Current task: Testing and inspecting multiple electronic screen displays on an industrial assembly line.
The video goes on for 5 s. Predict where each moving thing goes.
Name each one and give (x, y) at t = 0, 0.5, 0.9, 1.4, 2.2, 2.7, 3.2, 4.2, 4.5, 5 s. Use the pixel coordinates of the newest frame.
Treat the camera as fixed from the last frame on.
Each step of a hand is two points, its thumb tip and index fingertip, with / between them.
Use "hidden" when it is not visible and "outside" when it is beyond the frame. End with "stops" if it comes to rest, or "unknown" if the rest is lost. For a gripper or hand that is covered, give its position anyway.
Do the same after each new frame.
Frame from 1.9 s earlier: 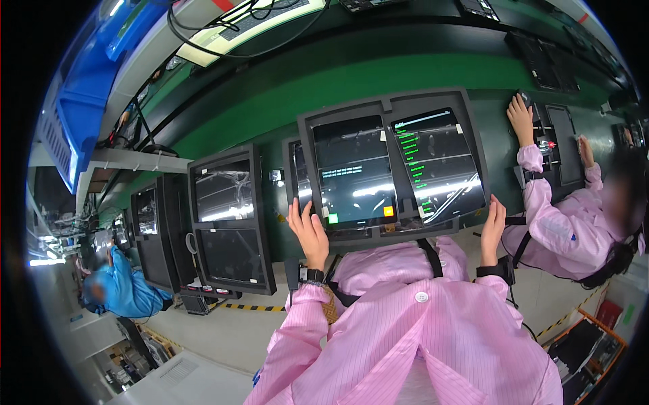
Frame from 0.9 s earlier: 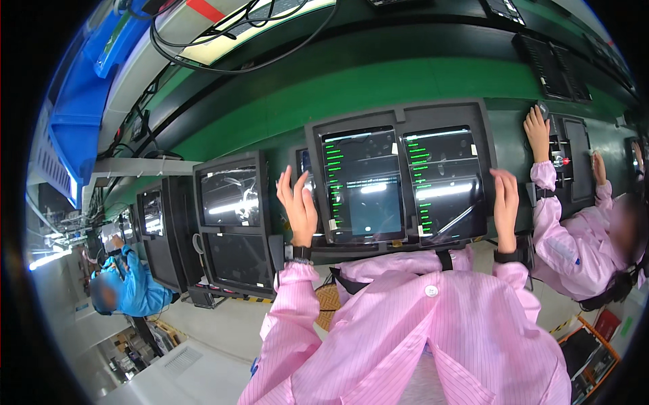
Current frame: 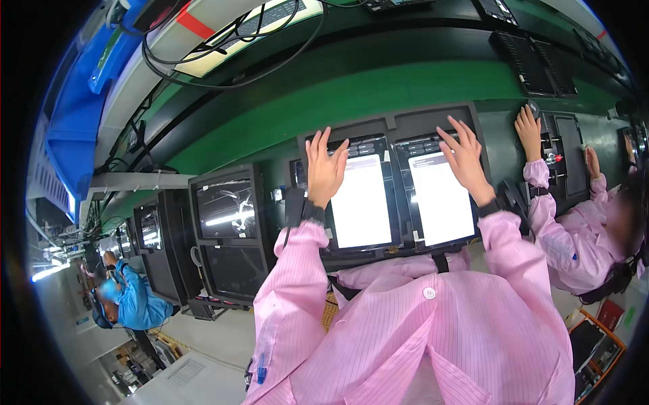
small yellow test dongle: hidden hidden hidden hidden hidden hidden hidden (392, 240) (390, 242) (501, 232)
left hand: (343, 157)/(344, 145) (367, 248)/(373, 236) (384, 248)/(390, 237) (345, 227)/(346, 212) (352, 211)/(354, 196) (374, 207)/(378, 190) (428, 205)/(433, 180) (397, 198)/(404, 175) unknown
right hand: (446, 150)/(442, 139) (485, 225)/(489, 212) (479, 228)/(483, 214) (476, 226)/(483, 213) (450, 202)/(446, 196) (472, 204)/(469, 199) (488, 237)/(489, 235) (393, 242)/(391, 239) (393, 244)/(390, 247) (503, 235)/(498, 235)

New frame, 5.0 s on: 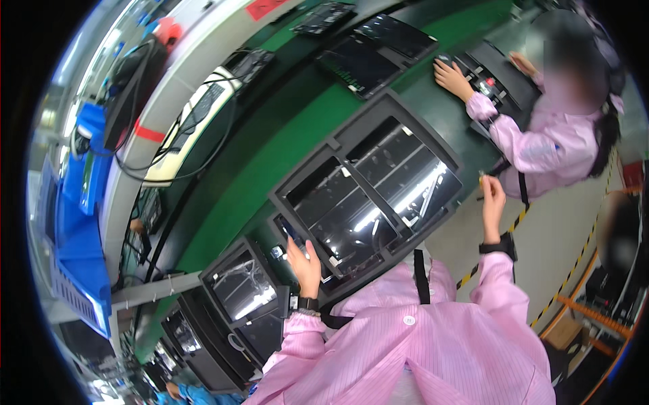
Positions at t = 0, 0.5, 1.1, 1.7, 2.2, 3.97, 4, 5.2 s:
black foam tray with two tablets: (365, 192) (367, 193) (263, 183) (252, 204) (238, 206) hidden hidden (213, 219)
flat black carrier with two tablets: (378, 53) (378, 53) (378, 53) (378, 53) (378, 53) (349, 128) (349, 128) (382, 214)
small yellow test dongle: (482, 178) (452, 127) hidden hidden (339, 161) hidden hidden (487, 201)
left hand: (313, 241)/(298, 235) (298, 248)/(313, 254) (210, 218)/(219, 228) (244, 198)/(239, 194) (237, 219)/(236, 205) (281, 153)/(286, 159) (278, 152)/(284, 159) (298, 281)/(303, 270)
right hand: (484, 179)/(482, 182) (453, 120)/(451, 126) (298, 112)/(302, 115) (288, 148)/(294, 151) (342, 160)/(341, 165) (392, 70)/(389, 72) (391, 71)/(387, 73) (490, 206)/(483, 206)

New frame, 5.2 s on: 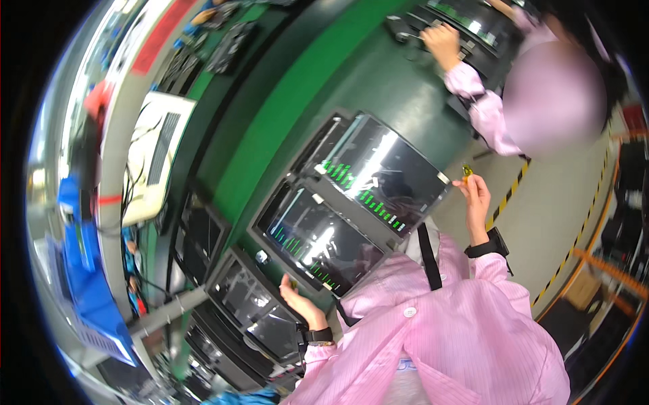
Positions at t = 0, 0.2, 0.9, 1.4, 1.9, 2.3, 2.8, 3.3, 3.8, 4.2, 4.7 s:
small yellow test dongle: (467, 172) (459, 197) (444, 209) hidden hidden hidden (468, 172) (459, 159) (449, 144) (440, 133) (376, 125)
left hand: (281, 285)/(288, 272) (271, 254)/(274, 239) (317, 210)/(326, 202) (408, 207)/(407, 191) (433, 194)/(433, 178) (432, 194)/(432, 179) (379, 209)/(377, 193) (386, 240)/(377, 223) (289, 230)/(280, 220) (291, 232)/(288, 222) (343, 277)/(345, 264)
right hand: (470, 178)/(463, 178) (460, 203)/(456, 200) (440, 199)/(437, 199) (441, 193)/(438, 195) (449, 190)/(444, 195) (459, 184)/(452, 190) (461, 174)/(458, 165) (458, 158)/(450, 152) (453, 141)/(446, 133) (441, 137)/(441, 125) (380, 128)/(381, 124)

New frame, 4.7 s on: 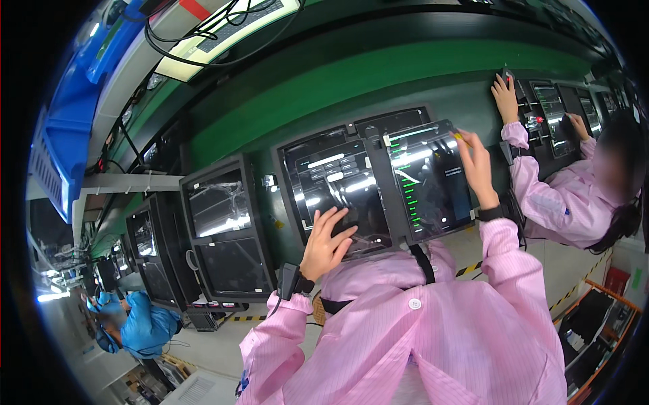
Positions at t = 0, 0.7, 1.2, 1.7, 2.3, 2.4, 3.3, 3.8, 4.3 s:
small yellow test dongle: (458, 137) (426, 146) (474, 225) (480, 201) (469, 186) (461, 182) (480, 207) (481, 193) (447, 182)
left hand: (349, 242)/(358, 231) (364, 245)/(370, 233) (375, 253)/(376, 241) (363, 253)/(366, 238) (338, 218)/(337, 205) (338, 220)/(338, 206) (346, 216)/(348, 203) (348, 223)/(350, 209) (346, 229)/(348, 215)
right hand: (461, 141)/(461, 138) (423, 151)/(419, 139) (475, 231)/(473, 219) (464, 214)/(467, 201) (461, 194)/(458, 186) (453, 190)/(449, 183) (467, 221)/(471, 202) (467, 205)/(468, 193) (438, 189)/(436, 180)

